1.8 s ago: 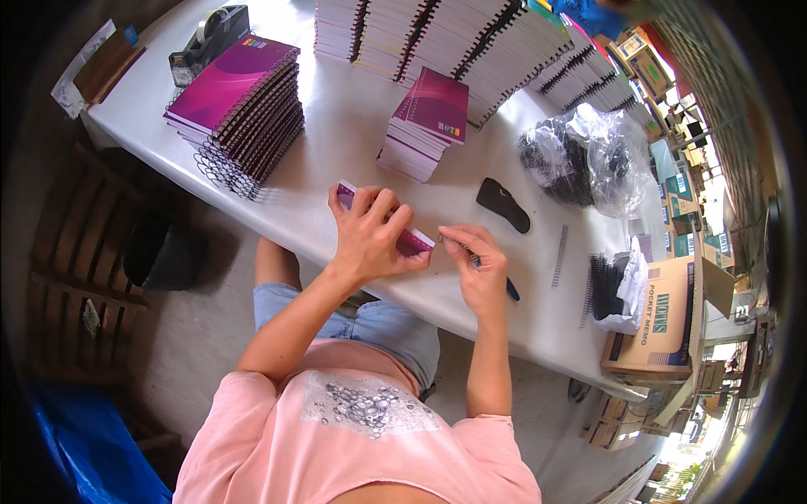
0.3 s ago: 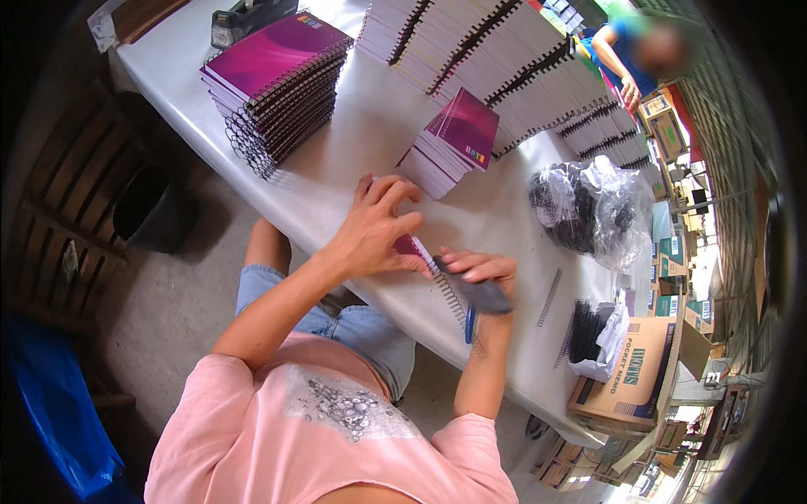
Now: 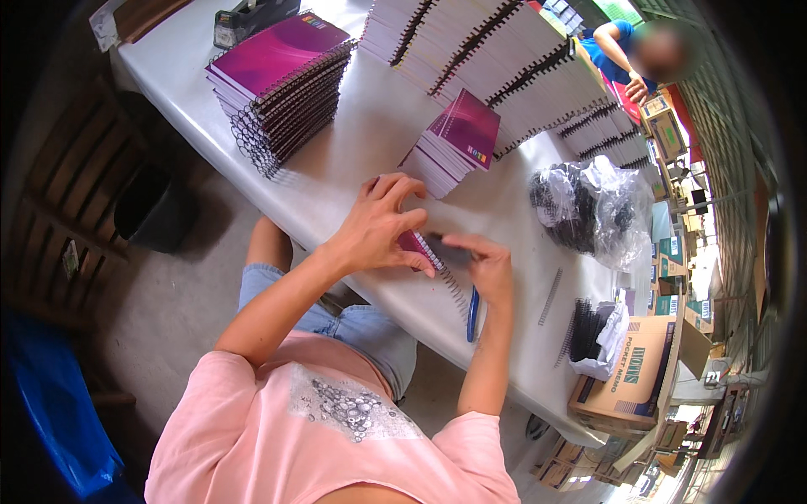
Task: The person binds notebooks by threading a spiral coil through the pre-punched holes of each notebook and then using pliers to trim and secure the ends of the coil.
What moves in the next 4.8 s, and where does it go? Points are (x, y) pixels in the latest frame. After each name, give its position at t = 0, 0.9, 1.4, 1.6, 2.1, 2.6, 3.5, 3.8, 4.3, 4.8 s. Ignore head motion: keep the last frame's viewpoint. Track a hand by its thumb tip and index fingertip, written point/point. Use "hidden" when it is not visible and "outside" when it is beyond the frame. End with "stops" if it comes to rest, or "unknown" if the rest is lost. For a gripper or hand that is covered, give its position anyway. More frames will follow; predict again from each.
purple notebook: (409, 242) (416, 240) (413, 231) (415, 213) (425, 195) (428, 199) (277, 56) (289, 54) (276, 48) (276, 48)
purple notebook: (467, 127) (467, 127) (467, 127) (467, 127) (467, 127) (467, 127) (467, 127) (467, 127) (472, 131) (427, 215)
black rubber pad: (451, 252) (426, 221) (509, 234) (515, 238) stops
blue-handled pliers: (474, 312) (474, 312) (474, 312) (475, 302) (437, 264) (465, 284) (491, 312) stops
black spiral coil: (443, 275) (430, 248) (433, 229) (429, 208) (442, 199) (444, 189) (271, 20) (278, 17) (248, 30) (248, 30)
left hand: (427, 271)/(409, 227) (422, 260)/(399, 180) (405, 212)/(392, 177) (411, 215)/(379, 149) (407, 218)/(366, 147) (396, 195)/(362, 146) (213, 42)/(243, 39) (227, 38)/(257, 38) (110, 174)/(103, 101) (406, 205)/(419, 186)
right hand: (462, 254)/(456, 241) (441, 234)/(429, 209) (502, 269)/(522, 244) (460, 318)/(487, 295) (407, 280)/(421, 247) (451, 294)/(476, 271) (342, 19)/(355, 19) (364, 8)/(330, 23) (474, 148)/(491, 146) (546, 249)/(558, 241)

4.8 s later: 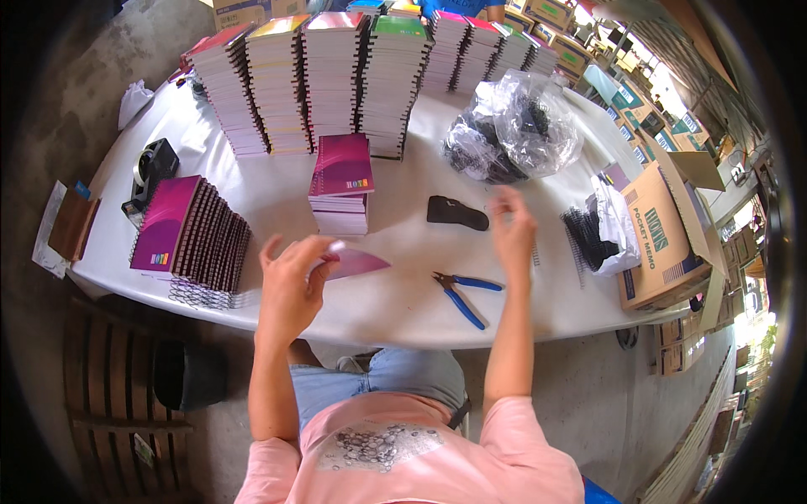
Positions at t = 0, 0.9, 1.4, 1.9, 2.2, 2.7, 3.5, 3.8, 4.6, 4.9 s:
purple notebook: (351, 261) (352, 281) (358, 285) (359, 290) (363, 291) (368, 285) (367, 295) (369, 277) (346, 261) (342, 251)
black rubber pad: (456, 213) (456, 213) (456, 213) (432, 280) (395, 272) (384, 259) (334, 299) (433, 218) (468, 220) (468, 220)
blue-handled pliers: (464, 294) (464, 294) (464, 294) (464, 294) (464, 294) (464, 294) (464, 294) (464, 294) (398, 298) (369, 302)
black spiral coil: (536, 252) (419, 276) (432, 297) (419, 299) (420, 301) (406, 290) (397, 303) (380, 266) (364, 245) (359, 240)
left hand: (332, 264)/(329, 243) (388, 283)/(356, 269) (397, 291)/(356, 277) (390, 300)/(349, 282) (390, 303)/(350, 283) (382, 286)/(338, 267) (373, 303)/(317, 259) (359, 270)/(326, 252) (354, 267)/(333, 275) (343, 275)/(329, 268)
right hand: (489, 204)/(498, 188) (406, 282)/(393, 270) (415, 280)/(399, 261) (421, 281)/(402, 262) (411, 272)/(388, 265) (415, 263)/(383, 248) (361, 280)/(334, 265) (455, 229)/(434, 207) (393, 313)/(385, 286) (363, 313)/(356, 286)

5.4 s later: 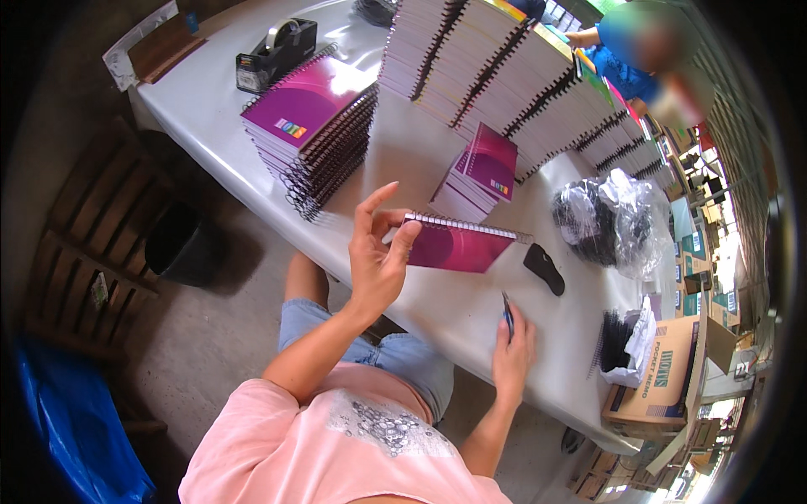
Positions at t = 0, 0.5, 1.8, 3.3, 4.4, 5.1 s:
purple notebook: (456, 244) (424, 159) (307, 100) stops
purple notebook: (489, 160) (489, 160) (489, 160) (408, 258) (433, 255) (435, 264)
blue-handled pliers: (508, 318) (529, 337) stops
black spiral coil: (467, 227) (429, 103) (339, 126) hidden hidden hidden
black spiral coil: hidden hidden hidden hidden (481, 295) (480, 316)
left hand: (417, 226)/(399, 193) (256, 176)/(229, 130) (205, 118)/(225, 92) (446, 294)/(433, 257) (462, 285)/(446, 252) (455, 291)/(436, 256)
right hand: (495, 318)/(511, 296) (473, 141)/(493, 109) (395, 74)/(423, 51) (611, 318)/(620, 305) (484, 281)/(475, 271) (527, 277)/(531, 256)

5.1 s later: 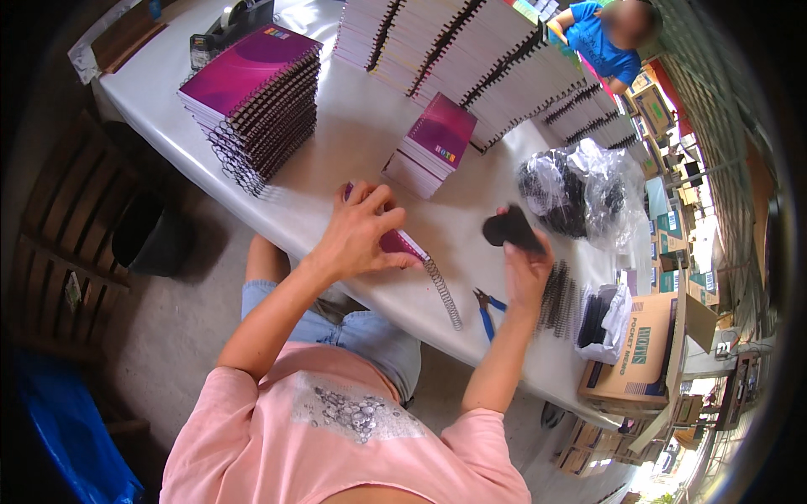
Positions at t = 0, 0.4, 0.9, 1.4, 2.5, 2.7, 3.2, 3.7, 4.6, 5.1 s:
purple notebook: (393, 237) (392, 239) (398, 245) (401, 249) (406, 233) (414, 234) (416, 214) (412, 215) (255, 73) (249, 63)
black rubber pad: (513, 232) (441, 242) (462, 253) (455, 256) (463, 220) stops
blue-handled pliers: (488, 311) (488, 311) (488, 311) (488, 311) (487, 317) (479, 302) (427, 286) (486, 304) (504, 316) (504, 316)
black spiral coil: (441, 290) (442, 290) (432, 275) (422, 264) (420, 226) (428, 224) (435, 218) (424, 190) (240, 38) (220, 47)
left hand: (413, 264)/(391, 227) (407, 268)/(389, 231) (411, 266)/(385, 215) (406, 264)/(381, 207) (384, 211)/(371, 207) (400, 234)/(377, 222) (404, 249)/(387, 242) (366, 196)/(346, 159) (193, 71)/(212, 63) (66, 241)/(54, 191)
right hand: (492, 249)/(496, 226) (452, 257)/(441, 249) (459, 253)/(452, 247) (439, 244)/(425, 225) (477, 324)/(501, 303) (465, 312)/(479, 290) (421, 297)/(420, 269) (470, 307)/(487, 292) (303, 32)/(302, 30) (461, 141)/(481, 142)

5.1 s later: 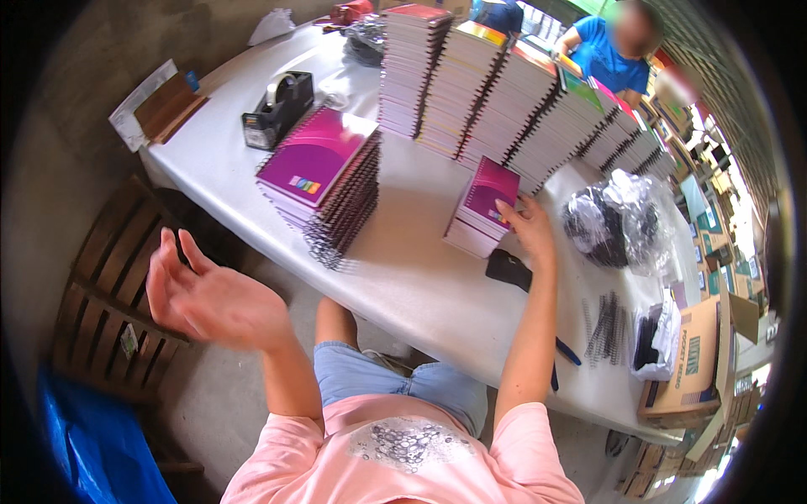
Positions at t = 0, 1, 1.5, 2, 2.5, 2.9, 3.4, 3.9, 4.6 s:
purple notebook: (492, 193) (478, 279) (449, 291) (449, 284) (446, 290) (446, 289) (447, 290) (458, 299) (455, 305)
black rubber pad: (508, 268) (508, 268) (508, 268) (508, 268) (508, 268) (508, 268) (508, 268) (508, 268) (499, 309)
black spiral coil: hidden hidden hidden (572, 320) (513, 310) (509, 303) (500, 315) (515, 315) (519, 337)
left hand: (173, 315)/(150, 268) (464, 265)/(465, 254) (460, 298)/(478, 277) (481, 304)/(462, 284) (482, 307)/(462, 293) (480, 310)/(465, 291) (481, 313)/(465, 286) (481, 315)/(461, 286) (478, 320)/(451, 295)
right hand: (506, 198)/(523, 195) (478, 317)/(476, 294) (609, 323)/(614, 314) (548, 330)/(556, 295) (514, 308)/(507, 297) (506, 304)/(504, 291) (499, 317)/(492, 303) (505, 315)/(497, 295) (501, 318)/(488, 303)

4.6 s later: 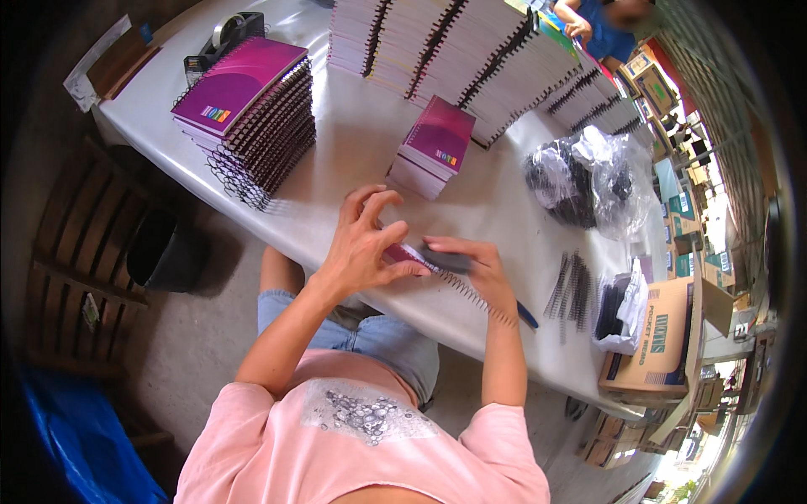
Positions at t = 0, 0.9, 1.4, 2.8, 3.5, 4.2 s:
purple notebook: (398, 253) (410, 242) (407, 244) (404, 204) (400, 195) outside
black rubber pad: (446, 260) (454, 219) (434, 226) (506, 233) stops
blue-handled pliers: (523, 314) (523, 314) (523, 314) (423, 270) (469, 282) hidden
black spiral coil: (469, 294) (432, 254) (418, 248) (421, 206) (401, 164) hidden
left hand: (422, 271)/(392, 241) (419, 259)/(383, 192) (416, 264)/(379, 190) (385, 231)/(355, 188) (342, 203)/(301, 164) (147, 105)/(154, 79)
right hand: (449, 271)/(434, 253) (450, 235)/(433, 219) (425, 231)/(407, 202) (411, 288)/(421, 249) (449, 281)/(470, 256) outside

